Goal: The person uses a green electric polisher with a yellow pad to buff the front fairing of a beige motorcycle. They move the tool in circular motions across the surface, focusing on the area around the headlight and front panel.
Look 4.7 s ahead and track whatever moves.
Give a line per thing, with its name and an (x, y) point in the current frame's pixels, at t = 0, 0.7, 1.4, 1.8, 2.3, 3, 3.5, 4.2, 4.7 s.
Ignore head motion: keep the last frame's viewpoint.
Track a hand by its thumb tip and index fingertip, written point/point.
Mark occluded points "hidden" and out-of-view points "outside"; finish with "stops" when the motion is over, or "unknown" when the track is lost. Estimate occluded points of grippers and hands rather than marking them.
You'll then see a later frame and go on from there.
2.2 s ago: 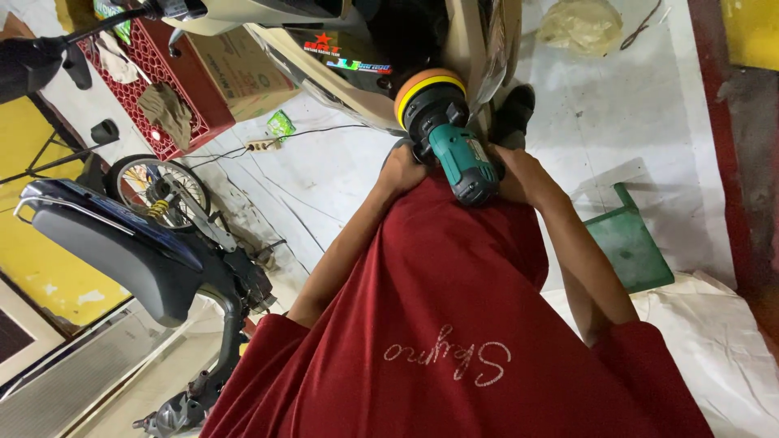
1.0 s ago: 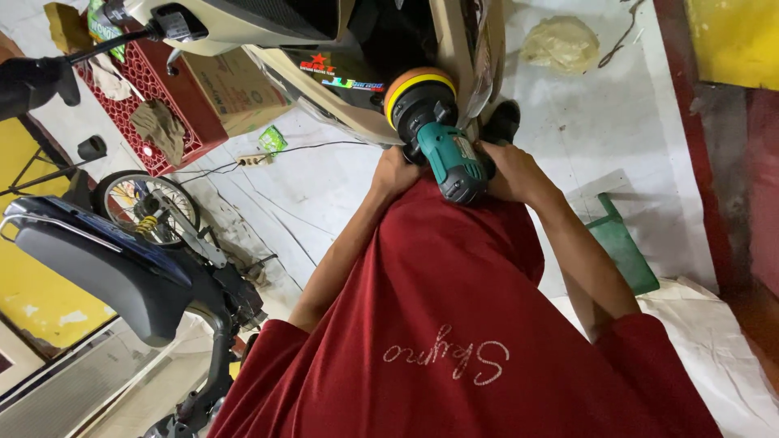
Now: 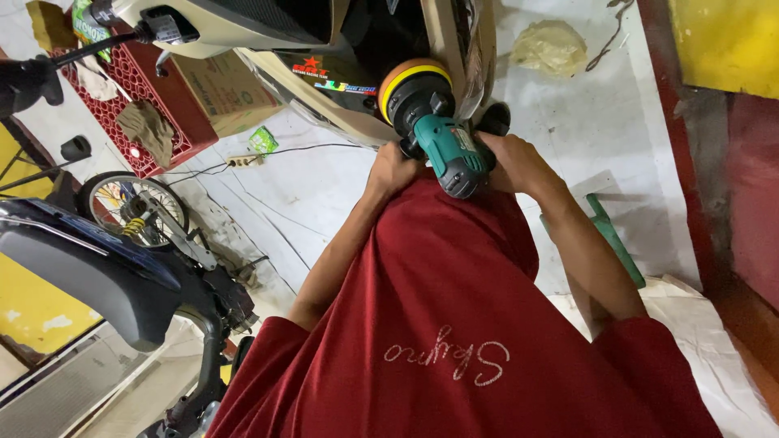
green electric polisher with yellow pad: (432, 128) (435, 118) (435, 103) (435, 95) (438, 71) (436, 53) (454, 62) (468, 103) (470, 118)
left hand: (423, 156)/(417, 153) (425, 147)/(421, 145) (426, 134)/(415, 137) (423, 129)/(416, 128) (421, 115)/(413, 115) (423, 102)/(410, 102) (430, 111)/(423, 112) (441, 136)/(432, 134) (438, 144)/(427, 135)
right hand: (478, 175)/(473, 142) (483, 175)/(477, 133) (485, 162)/(479, 123) (488, 150)/(472, 110) (497, 125)/(475, 97) (486, 113)/(484, 93) (495, 132)/(505, 116) (503, 157)/(503, 131) (492, 167)/(490, 154)

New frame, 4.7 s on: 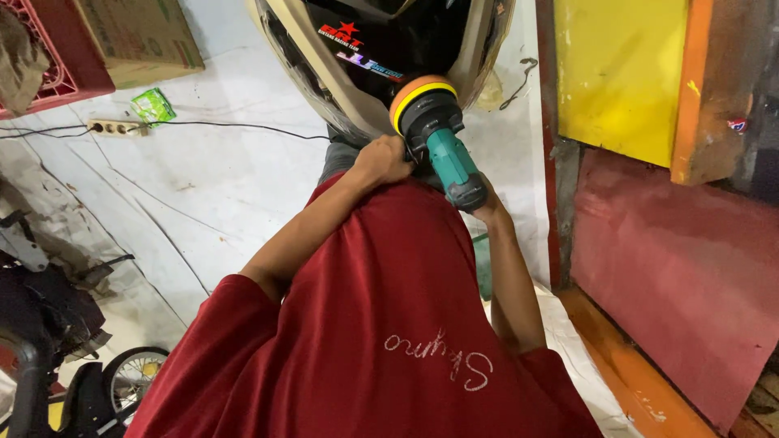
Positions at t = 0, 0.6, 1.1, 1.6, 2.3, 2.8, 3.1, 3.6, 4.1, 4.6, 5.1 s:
green electric polisher with yellow pad: (439, 141) (443, 127) (452, 111) (453, 128) (443, 152) (437, 157) (438, 150) (432, 139) (427, 128) (430, 134) (430, 125)
left hand: (412, 160)/(398, 149) (421, 149)/(402, 149) (421, 143)/(408, 137) (427, 153)/(408, 150) (414, 169)/(401, 162) (410, 173)/(398, 168) (410, 167)/(398, 159) (404, 162)/(396, 154) (408, 160)/(401, 150) (414, 160)/(408, 152) (415, 158)/(411, 143)
right hand: (450, 189)/(449, 177) (473, 160)/(465, 158) (473, 174)/(474, 167) (485, 161)/(477, 159) (463, 185)/(452, 184) (447, 195)/(446, 190) (448, 194)/(448, 175) (441, 199)/(444, 167) (441, 198)/(446, 163) (442, 203)/(453, 170) (451, 191)/(460, 160)

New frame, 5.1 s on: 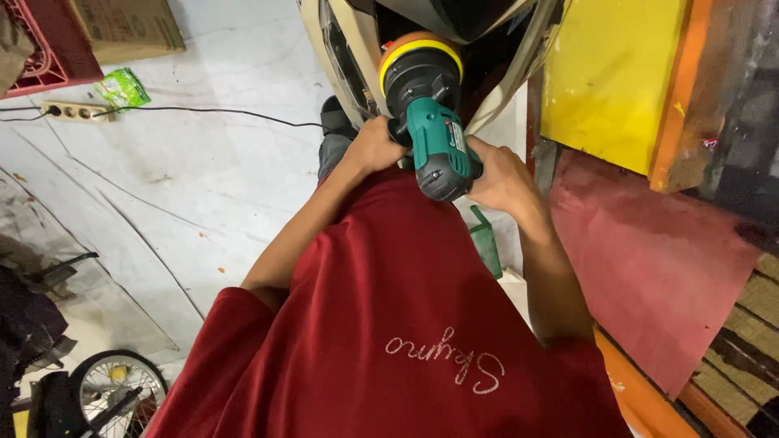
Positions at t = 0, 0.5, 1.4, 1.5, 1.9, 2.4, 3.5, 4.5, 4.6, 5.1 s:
green electric polisher with yellow pad: (430, 116) (423, 113) (412, 114) (412, 115) (412, 116) (411, 122) (419, 146) (421, 156) (421, 155) (421, 149)
left hand: (411, 149)/(406, 133) (405, 147)/(406, 133) (404, 144)/(400, 129) (406, 142)/(402, 129) (407, 144)/(403, 129) (406, 151)/(404, 139) (403, 170)/(392, 162) (395, 174)/(382, 168) stops
right hand: (451, 185)/(461, 154) (448, 179)/(453, 145) (443, 180)/(450, 146) (443, 180)/(450, 148) (444, 180)/(449, 149) (451, 189)/(451, 151) (447, 209)/(445, 175) (440, 202)/(439, 186) (440, 203)/(436, 186) (444, 200)/(443, 169)

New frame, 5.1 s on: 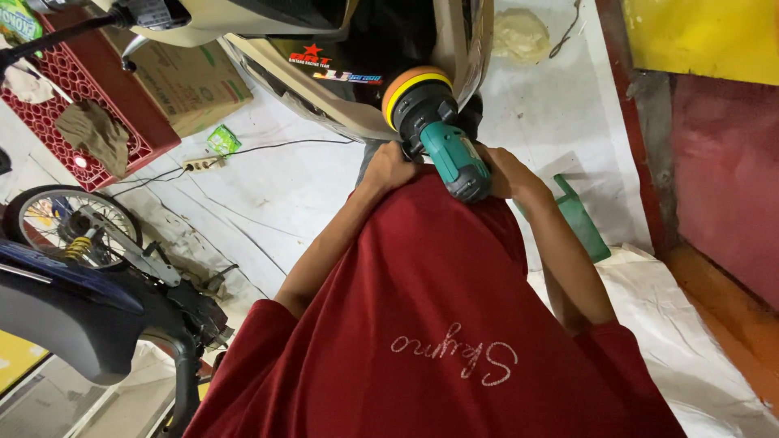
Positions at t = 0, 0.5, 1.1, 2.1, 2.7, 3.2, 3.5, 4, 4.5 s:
green electric polisher with yellow pad: (435, 133) (431, 124) (425, 112) (425, 88) (421, 74) (424, 43) (433, 30) (442, 53) (430, 77)
left hand: (416, 161)/(408, 157) (421, 151)/(410, 147) (422, 142)/(409, 140) (419, 126)/(409, 121) (413, 110)/(393, 106) (412, 83)/(400, 80) (414, 80)/(398, 72) (420, 97)/(406, 92) (407, 118)/(395, 110)
right hand: (467, 181)/(460, 148) (470, 169)/(456, 141) (473, 160)/(456, 130) (469, 147)/(460, 113) (473, 130)/(464, 109) (469, 106)/(468, 98) (478, 103)/(491, 106) (484, 118)/(497, 125) (480, 137)/(482, 136)

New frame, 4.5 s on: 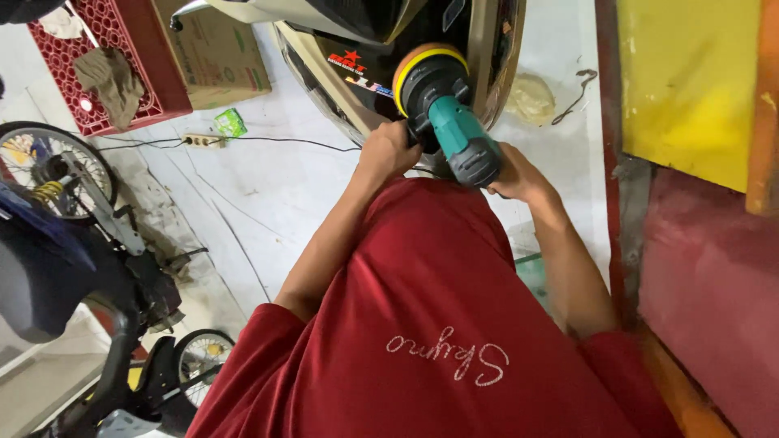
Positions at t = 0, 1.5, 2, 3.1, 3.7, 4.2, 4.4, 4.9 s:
green electric polisher with yellow pad: (446, 113) (438, 118) (438, 115) (435, 128) (438, 130) stops
right hand: (480, 175)/(482, 174) (452, 187)/(454, 156) (448, 183)/(449, 152) (443, 190)/(453, 162) (441, 192)/(450, 157) stops

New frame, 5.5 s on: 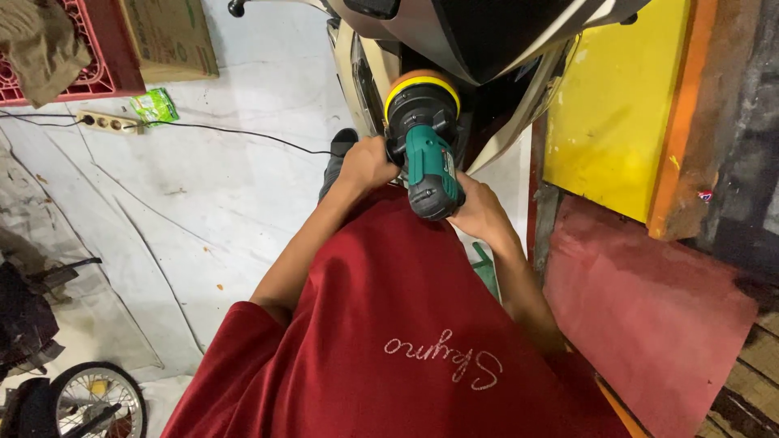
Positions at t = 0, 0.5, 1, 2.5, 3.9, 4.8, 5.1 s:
green electric polisher with yellow pad: (425, 142) (418, 136) (413, 134) (415, 130) (413, 136) (410, 148) (412, 151)

